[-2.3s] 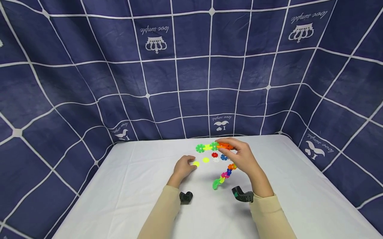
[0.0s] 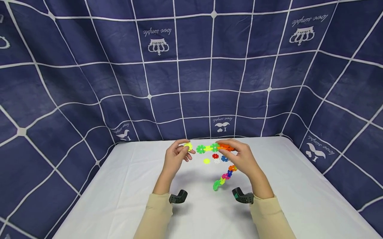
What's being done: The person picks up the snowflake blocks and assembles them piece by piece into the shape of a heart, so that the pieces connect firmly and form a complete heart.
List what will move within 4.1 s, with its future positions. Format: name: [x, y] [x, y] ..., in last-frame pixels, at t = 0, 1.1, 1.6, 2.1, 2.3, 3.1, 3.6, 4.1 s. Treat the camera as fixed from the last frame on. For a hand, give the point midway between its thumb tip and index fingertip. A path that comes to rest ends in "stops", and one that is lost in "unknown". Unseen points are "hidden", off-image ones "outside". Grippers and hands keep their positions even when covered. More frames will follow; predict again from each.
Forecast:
multicolored snowflake block chain: [225, 147] [225, 147] [230, 150] [230, 151] [230, 150] [230, 151] stops
yellow snowflake block: [189, 146] [194, 148] [199, 150] stops
left hand: [187, 145] [195, 149] [200, 150] stops
right hand: [217, 148] [218, 147] [218, 151] [217, 152] [217, 152] [215, 154] stops

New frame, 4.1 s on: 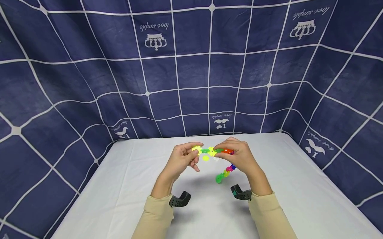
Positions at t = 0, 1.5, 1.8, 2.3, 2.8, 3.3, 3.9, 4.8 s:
multicolored snowflake block chain: [228, 151] [226, 151] [225, 149] [226, 146] [229, 142] [232, 141] stops
yellow snowflake block: [197, 150] [195, 149] [195, 148] [196, 146] [199, 142] [201, 141] stops
left hand: [199, 150] [199, 150] [198, 148] [197, 145] [193, 143] [196, 148] [202, 157] [204, 158]
right hand: [213, 154] [211, 154] [212, 152] [216, 148] [219, 142] [222, 141] stops

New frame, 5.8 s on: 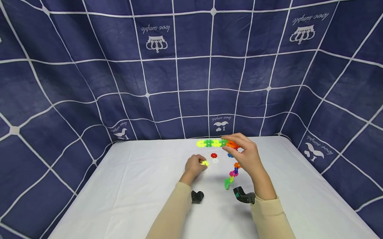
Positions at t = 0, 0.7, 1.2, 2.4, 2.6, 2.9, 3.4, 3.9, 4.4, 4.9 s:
multicolored snowflake block chain: [232, 145] [232, 146] [232, 145] [232, 147] [232, 149] [233, 150] [236, 154] stops
yellow snowflake block: [200, 143] [201, 145] [200, 146] [200, 146] [201, 147] [202, 149] [205, 150] stops
yellow snowflake block: [205, 163] [198, 161] [193, 148] [193, 145] [194, 146] [195, 147] [199, 148] stops
left hand: [204, 166] [197, 164] [193, 151] [194, 147] [194, 147] [195, 148] [199, 150] [200, 150] [201, 151] [201, 148]
right hand: [221, 144] [221, 145] [221, 145] [221, 146] [220, 149] [221, 152] stops

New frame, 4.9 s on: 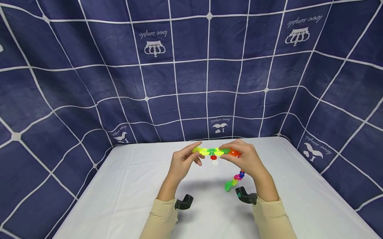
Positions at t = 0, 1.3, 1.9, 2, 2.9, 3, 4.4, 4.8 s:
white snowflake block: [215, 162] [215, 162] [215, 162] [215, 162] [213, 164] [213, 165] [191, 144] [191, 145]
left hand: [199, 150] [210, 162] [214, 162] [215, 163] [212, 168] [211, 168] [190, 145] [190, 147]

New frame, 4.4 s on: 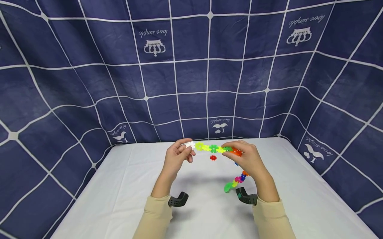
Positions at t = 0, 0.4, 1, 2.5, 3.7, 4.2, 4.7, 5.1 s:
multicolored snowflake block chain: [236, 152] [236, 152] [235, 155] [231, 155] [229, 156] stops
yellow snowflake block: [206, 148] [206, 150] [207, 153] [214, 152] stops
yellow snowflake block: [199, 147] [199, 148] [200, 152] [207, 152] [206, 153] [206, 151] [208, 152] [209, 151]
white snowflake block: [191, 145] [190, 146] [193, 150] [199, 150] [199, 152] [198, 149] [202, 151] [203, 150]
left hand: [190, 145] [189, 147] [192, 150] [199, 151] [200, 152] [200, 151] [203, 150] [205, 150]
right hand: [221, 153] [222, 153] [220, 157] [215, 156] [213, 157] stops

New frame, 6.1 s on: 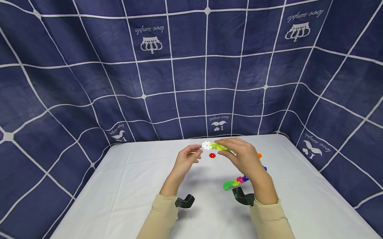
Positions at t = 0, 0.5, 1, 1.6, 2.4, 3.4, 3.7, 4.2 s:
red snowflake block: [212, 155] [212, 155] [212, 155] [212, 159] [209, 162] [198, 146] [198, 148] [197, 151]
left hand: [200, 151] [208, 157] [211, 156] [211, 160] [209, 165] [199, 146] [200, 149] [200, 152]

